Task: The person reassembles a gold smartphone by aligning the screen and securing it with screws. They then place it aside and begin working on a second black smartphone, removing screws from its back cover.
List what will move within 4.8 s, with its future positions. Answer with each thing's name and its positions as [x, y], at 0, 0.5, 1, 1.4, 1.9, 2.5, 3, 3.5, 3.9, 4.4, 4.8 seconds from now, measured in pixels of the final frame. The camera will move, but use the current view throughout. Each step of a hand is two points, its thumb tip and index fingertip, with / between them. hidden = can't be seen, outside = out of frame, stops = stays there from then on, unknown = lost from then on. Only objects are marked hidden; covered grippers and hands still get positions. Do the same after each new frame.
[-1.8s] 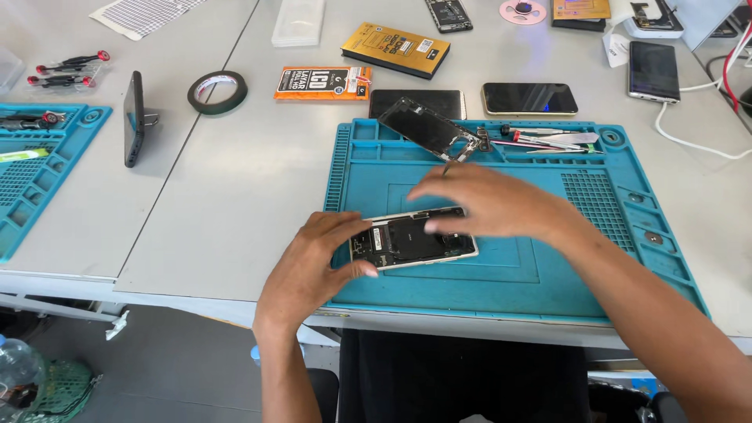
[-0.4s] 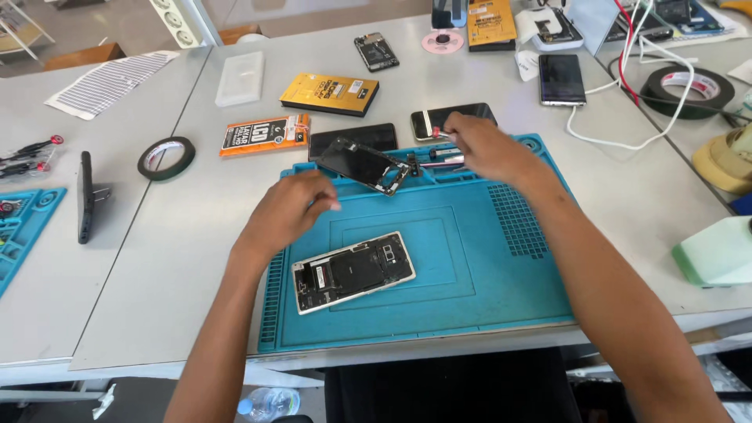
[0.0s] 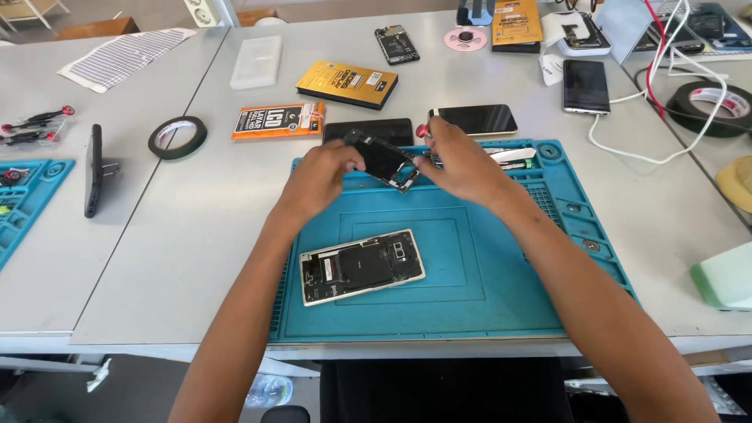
black phone back cover with camera cutout: [382, 160] [390, 158] [358, 155] [346, 161] stops
silver screwdriver with red cap: [428, 136] [442, 140] [414, 157] [379, 192] [323, 265] [322, 274] [311, 275] [326, 268] [335, 252] [329, 261] [318, 261]
left hand: [352, 167]/[362, 170] [390, 180]/[406, 146] [361, 205]/[362, 151] [356, 304]/[338, 253] [347, 306]/[329, 250] [345, 309]/[331, 255] [346, 309]/[330, 255] [339, 306]/[333, 286] stops
right hand: [421, 164]/[429, 144] [442, 150]/[440, 139] [404, 167]/[403, 161] [381, 212]/[373, 157] [330, 285]/[324, 246] [333, 287]/[324, 258] [332, 285]/[320, 259] [343, 288]/[316, 248] [348, 276]/[336, 217] [339, 284]/[334, 238] [338, 269]/[323, 244]

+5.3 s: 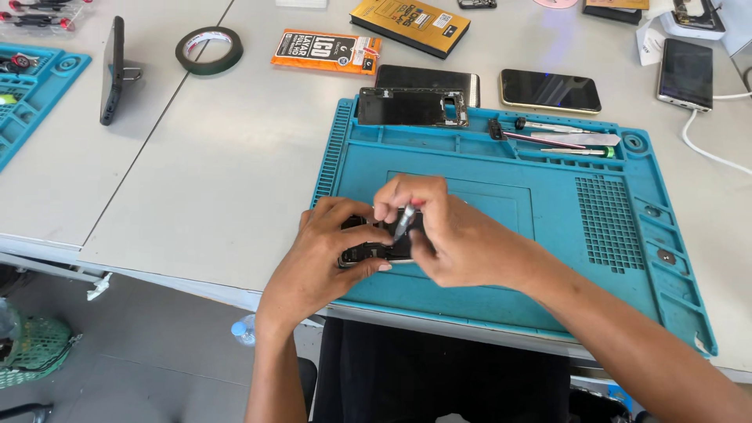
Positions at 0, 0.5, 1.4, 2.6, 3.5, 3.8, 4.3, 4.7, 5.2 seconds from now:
silver screwdriver with red cap: [403, 223] [404, 225] [492, 203] [392, 237] [390, 236] [383, 238] [372, 230] [375, 229] [381, 225]
left hand: [389, 269]/[392, 244] [388, 269]/[390, 247] [389, 247]/[387, 246] [358, 234]/[360, 238] [354, 244]/[360, 237] [354, 244]/[360, 237] [357, 242]/[360, 236] [352, 248]/[356, 238] [353, 255]/[357, 248]
right hand: [417, 224]/[398, 203] [395, 247]/[390, 206] [467, 228]/[484, 169] [382, 251]/[379, 213] [379, 247]/[379, 217] [373, 250]/[372, 223] [367, 243]/[350, 209] [354, 243]/[358, 209] [368, 241]/[371, 208]

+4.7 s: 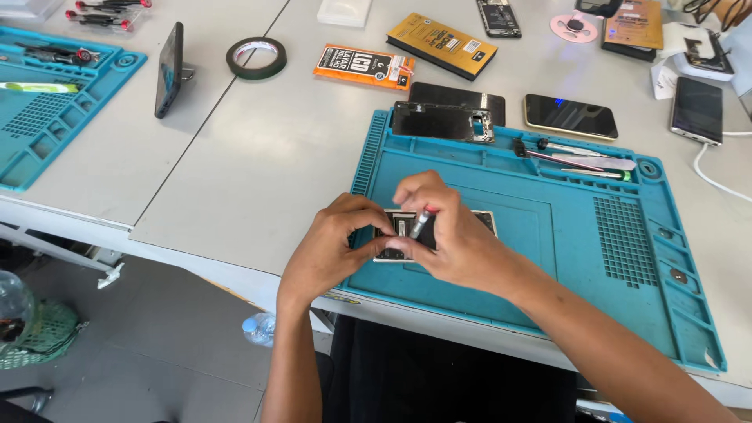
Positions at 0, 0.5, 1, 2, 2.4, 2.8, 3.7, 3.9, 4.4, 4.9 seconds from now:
silver screwdriver with red cap: [418, 226] [423, 223] [418, 232] [424, 220] [399, 233] [397, 236] [390, 234] [390, 236] [397, 231] [397, 226]
left hand: [389, 244]/[395, 235] [390, 251]/[395, 244] [392, 252]/[397, 246] [394, 254]/[400, 245] [367, 244]/[374, 236] [365, 255]/[373, 247] [370, 261]/[378, 250] [369, 260]/[379, 249] [372, 255]/[379, 246] [373, 254]/[380, 248]
right hand: [396, 238]/[408, 206] [407, 238]/[417, 206] [404, 243]/[408, 213] [409, 240]/[418, 201] [392, 249]/[392, 217] [387, 252]/[389, 221] [383, 246]/[384, 222] [386, 245]/[382, 229] [382, 242]/[391, 210] [391, 244]/[391, 203]

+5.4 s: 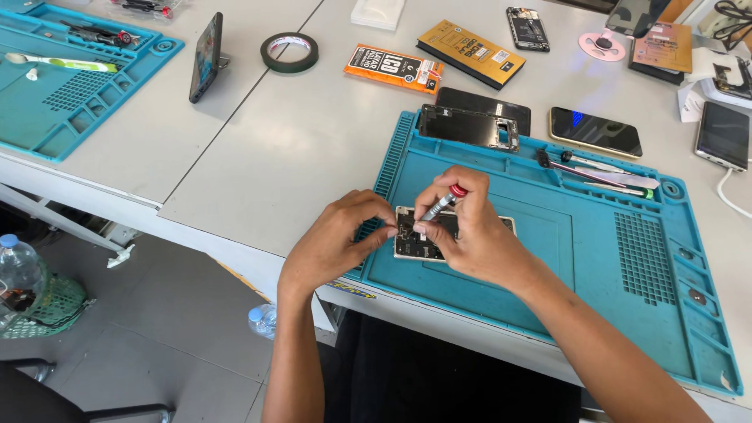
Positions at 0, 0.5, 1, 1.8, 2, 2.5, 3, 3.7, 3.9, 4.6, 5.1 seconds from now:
left hand: [392, 232]/[401, 228] [397, 223]/[400, 228] [404, 234]/[410, 234] [409, 236]/[418, 234] [409, 236]/[415, 233] [407, 236]/[415, 233] [407, 237]/[412, 234] [406, 230]/[413, 227] [405, 226]/[411, 224] [409, 224]/[409, 233] [410, 232]/[415, 232]
right hand: [423, 223]/[437, 183] [417, 225]/[429, 187] [423, 228]/[420, 187] [418, 232]/[424, 186] [422, 233]/[427, 185] [431, 224]/[439, 182] [424, 224]/[434, 182] [426, 226]/[433, 184] [420, 223]/[438, 191] [420, 222]/[428, 196] [426, 225]/[432, 194]

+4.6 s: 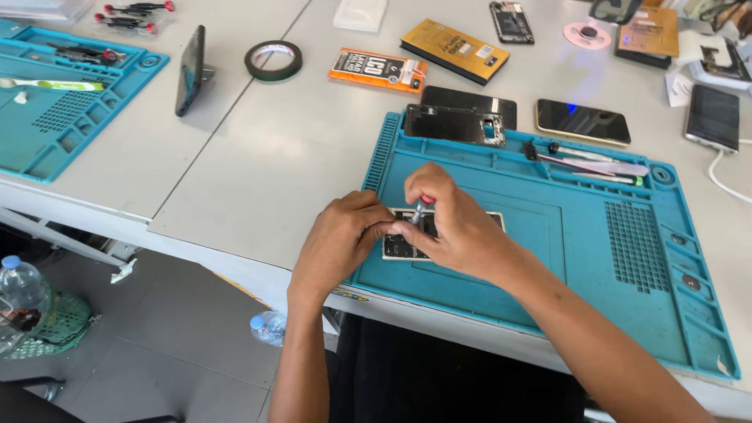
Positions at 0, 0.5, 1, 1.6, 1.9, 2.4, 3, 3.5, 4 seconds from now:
silver screwdriver with red cap: [418, 211] [421, 210] [421, 211] [413, 207] [412, 206] [415, 197] [409, 208] [409, 207] [402, 201]
left hand: [395, 225]/[395, 233] [397, 233]/[401, 232] [399, 239]/[403, 235] [371, 220]/[378, 216] [373, 220]/[381, 216] [376, 215]/[383, 211] [372, 216]/[380, 210] [370, 216]/[379, 211] [375, 221]/[384, 216]
right hand: [404, 222]/[408, 196] [411, 225]/[413, 194] [415, 230]/[414, 193] [405, 221]/[411, 191] [403, 221]/[409, 190] [398, 208]/[410, 186] [399, 217]/[405, 202] [397, 214]/[405, 199] [391, 210]/[392, 187]

